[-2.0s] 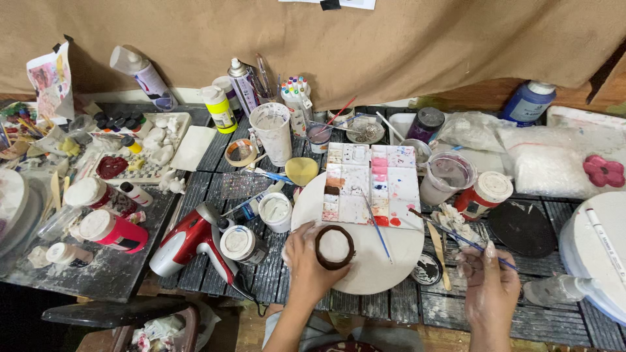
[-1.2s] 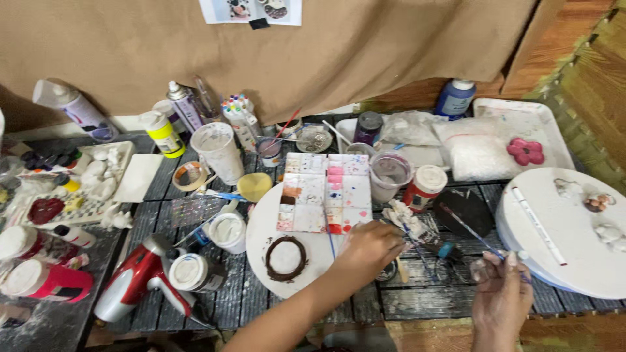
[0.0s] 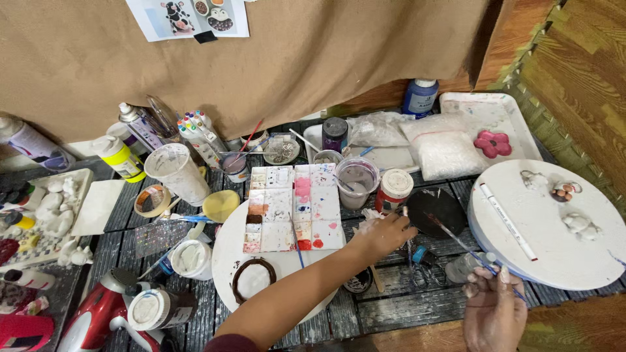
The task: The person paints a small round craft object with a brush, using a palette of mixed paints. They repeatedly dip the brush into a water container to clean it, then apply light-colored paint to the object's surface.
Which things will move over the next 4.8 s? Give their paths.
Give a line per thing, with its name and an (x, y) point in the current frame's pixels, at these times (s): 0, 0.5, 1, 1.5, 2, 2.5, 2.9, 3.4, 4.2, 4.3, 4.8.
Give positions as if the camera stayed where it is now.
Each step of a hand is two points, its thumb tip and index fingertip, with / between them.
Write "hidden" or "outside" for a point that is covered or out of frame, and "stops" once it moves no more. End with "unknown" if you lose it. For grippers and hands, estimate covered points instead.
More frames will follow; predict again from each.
blue-handled flat paintbrush: (473, 255) (462, 238) (440, 228) (434, 219) (473, 228) (480, 229) (423, 220) (411, 207) (403, 201) (403, 209) (446, 238)
crumpled paint-stained tissue: (370, 220) (387, 226) (379, 229) (377, 234) (385, 233) (399, 229) (389, 239) (376, 235) (379, 234) (376, 233) (415, 244)
left hand: (397, 238)/(412, 230) (376, 229)/(379, 224) (363, 224)/(372, 213) (366, 240)/(369, 226) (366, 231)/(368, 225) (377, 246)/(376, 221) (339, 239)/(339, 221) (194, 252)/(193, 230) (161, 260)/(163, 245) (182, 257)/(184, 240) (355, 263)/(354, 242)
right hand: (507, 273)/(496, 274) (477, 274)/(476, 264) (423, 249)/(413, 256) (384, 245)/(403, 250) (412, 242)/(436, 258) (420, 237)/(438, 251) (403, 239)/(407, 232) (390, 229)/(400, 248) (386, 231)/(390, 229) (384, 241)/(391, 230) (419, 254)/(434, 239)

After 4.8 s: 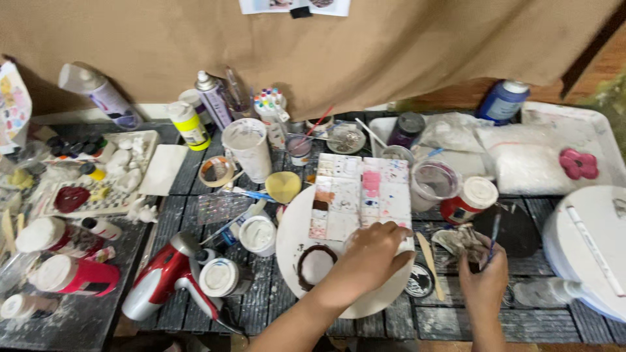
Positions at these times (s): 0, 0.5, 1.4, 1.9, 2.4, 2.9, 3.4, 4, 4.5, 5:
blue-handled flat paintbrush: (493, 239) (542, 240) (432, 261) (429, 266) (440, 273) (446, 249) (441, 261) (443, 259) (454, 265) (481, 253)
crumpled paint-stained tissue: (458, 242) (449, 236) (438, 229) (433, 225) (418, 204) (441, 223) (436, 218) (428, 210) (426, 204) (429, 230)
left hand: (410, 255)/(408, 235) (438, 239)/(440, 235) (424, 233)/(430, 227) (425, 228)/(430, 222) (407, 210)/(409, 205) (417, 225)/(428, 221) (429, 225)/(429, 218) (423, 219)/(423, 212) (422, 218)/(423, 208) (426, 232)/(429, 218)
right hand: (462, 252)/(480, 238) (470, 255)/(495, 245) (431, 282)/(426, 271) (432, 288)/(418, 286) (452, 304)/(433, 297) (454, 286)/(456, 272) (448, 288)/(451, 273) (449, 286)/(451, 272) (463, 295)/(467, 280) (491, 293)/(487, 278)

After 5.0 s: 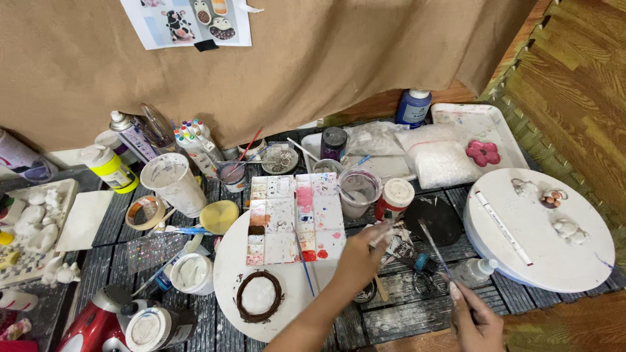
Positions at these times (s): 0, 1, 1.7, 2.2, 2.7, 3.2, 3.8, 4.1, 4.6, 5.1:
blue-handled flat paintbrush: (439, 257) (418, 269) (418, 259) (415, 256) (415, 254) (424, 253) (408, 235) (411, 241) (416, 253) (403, 260)
crumpled paint-stained tissue: (395, 238) (395, 238) (395, 238) (395, 238) (395, 238) (395, 238) (395, 238) (383, 240) (389, 245) (388, 244)
left hand: (386, 244)/(387, 230) (359, 255)/(360, 240) (379, 279)/(370, 256) (387, 275)/(372, 246) (389, 276)/(372, 248) (396, 280)/(373, 245) (365, 276)/(342, 245) (357, 277)/(333, 239) (381, 288)/(374, 248) (371, 269)/(376, 245)
right hand: (452, 295)/(448, 280) (418, 274)/(418, 262) (419, 259)/(419, 255) (419, 256)/(419, 253) (416, 253)/(417, 251) (441, 264)/(436, 255) (385, 257)/(401, 244) (367, 247)/(374, 237) (393, 247)/(396, 236) (391, 252)/(388, 243)

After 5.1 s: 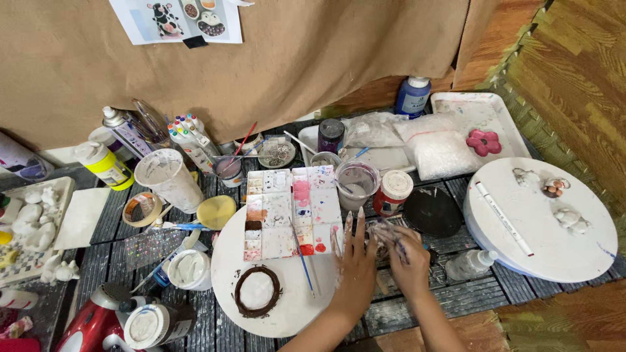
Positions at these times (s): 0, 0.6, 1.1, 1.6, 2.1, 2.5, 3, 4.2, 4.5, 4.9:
blue-handled flat paintbrush: (401, 250) (401, 251) (399, 243) (407, 246) (442, 212) (416, 213) (422, 216) (424, 221) (426, 223) (387, 208)
left hand: (369, 260)/(374, 235) (365, 262)/(371, 236) (359, 262)/(368, 230) (360, 263)/(370, 229) (328, 241)/(331, 251) (312, 246)/(313, 259) (293, 249)/(296, 260) (270, 249)/(283, 258) (282, 258)/(285, 255) (197, 304)/(214, 246)
right hand: (388, 242)/(386, 233) (385, 237)/(388, 241) (384, 230)/(381, 223) (391, 236)/(390, 232) (408, 227)/(425, 246) (398, 231)/(400, 222) (401, 238)/(414, 261) (393, 249)/(406, 271) (396, 248)/(386, 255) (408, 243)/(398, 261)

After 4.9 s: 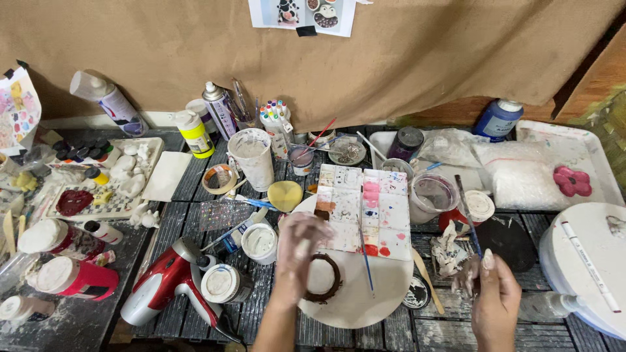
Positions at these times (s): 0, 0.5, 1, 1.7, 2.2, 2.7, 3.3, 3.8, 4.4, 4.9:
blue-handled flat paintbrush: (471, 221) (441, 245) (490, 233) hidden hidden hidden (440, 165) (441, 172) hidden hidden
left hand: (297, 268)/(308, 220) (297, 255)/(299, 249) (314, 240)/(318, 224) (434, 214)/(429, 171) (439, 215)/(424, 170) stops
right hand: (489, 261)/(473, 276) (452, 266)/(446, 269) (508, 273)/(498, 265) (445, 186)/(444, 185) (439, 193)/(435, 190) (446, 182)/(439, 181) (444, 192)/(440, 191) (458, 172)/(458, 170) (449, 194)/(443, 193) (441, 186)/(435, 185)

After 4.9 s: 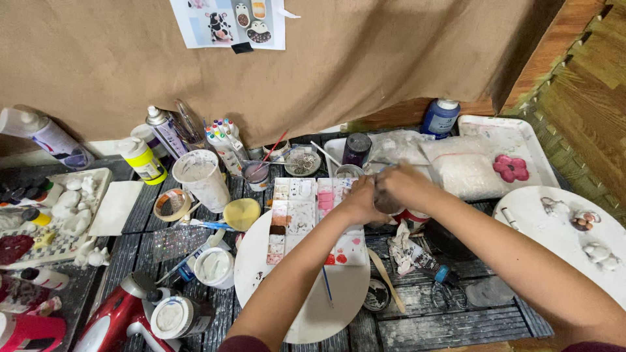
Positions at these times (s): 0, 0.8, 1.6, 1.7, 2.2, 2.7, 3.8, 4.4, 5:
blue-handled flat paintbrush: hidden hidden (385, 185) (386, 185) (386, 185) (387, 185) hidden (397, 197) hidden
right hand: (388, 193)/(382, 192) (389, 199)/(389, 201) (395, 180)/(395, 175) (398, 180)/(401, 175) (389, 190)/(392, 187) (406, 180)/(405, 179) (395, 205)/(394, 201) (418, 192)/(419, 193) (389, 210)/(393, 202)

